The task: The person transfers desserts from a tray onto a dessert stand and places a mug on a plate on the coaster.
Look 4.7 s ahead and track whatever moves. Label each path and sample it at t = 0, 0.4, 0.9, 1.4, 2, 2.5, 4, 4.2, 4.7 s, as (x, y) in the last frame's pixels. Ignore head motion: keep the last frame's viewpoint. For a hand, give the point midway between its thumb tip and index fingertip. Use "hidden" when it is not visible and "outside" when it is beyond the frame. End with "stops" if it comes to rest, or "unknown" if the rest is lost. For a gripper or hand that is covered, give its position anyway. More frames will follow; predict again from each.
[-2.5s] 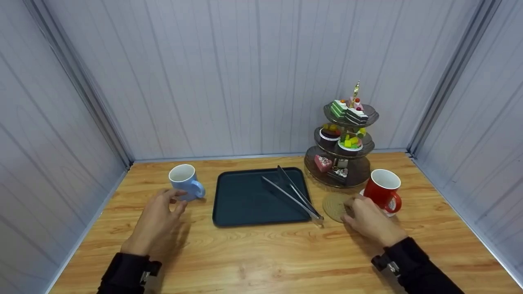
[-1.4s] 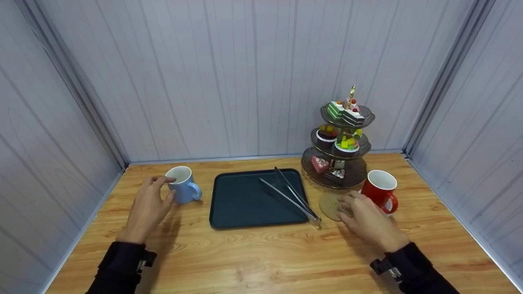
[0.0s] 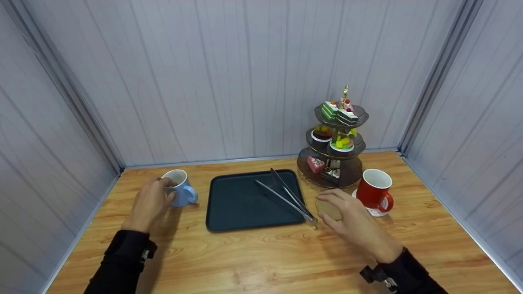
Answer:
light blue mug: (177, 188) (177, 188) (178, 189) (177, 193) (181, 195) (189, 196) (224, 199) (228, 199) (238, 199)
left hand: (172, 188) (173, 190) (171, 191) (170, 196) (173, 201) (181, 203) (216, 208) (220, 208) (231, 208)
right hand: (314, 205) (307, 207) (300, 208) (293, 210) (284, 211) (279, 211) (259, 211) (256, 212) (253, 214)

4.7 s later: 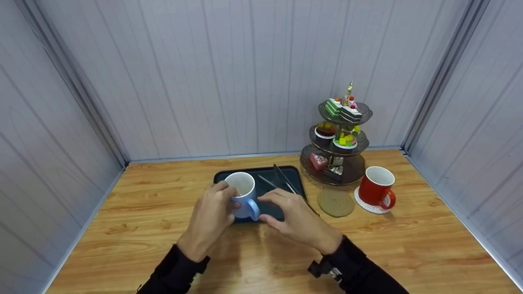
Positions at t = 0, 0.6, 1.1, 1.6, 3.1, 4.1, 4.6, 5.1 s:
light blue mug: (242, 194) (254, 193) (259, 195) (259, 196) (266, 196) (281, 188) (293, 186) (305, 183)
left hand: (234, 202) (246, 201) (251, 202) (251, 204) (256, 198) (244, 192) (235, 194) (229, 194)
right hand: (256, 207) (262, 211) (264, 212) (263, 212) (273, 209) (289, 201) (301, 198) (312, 193)

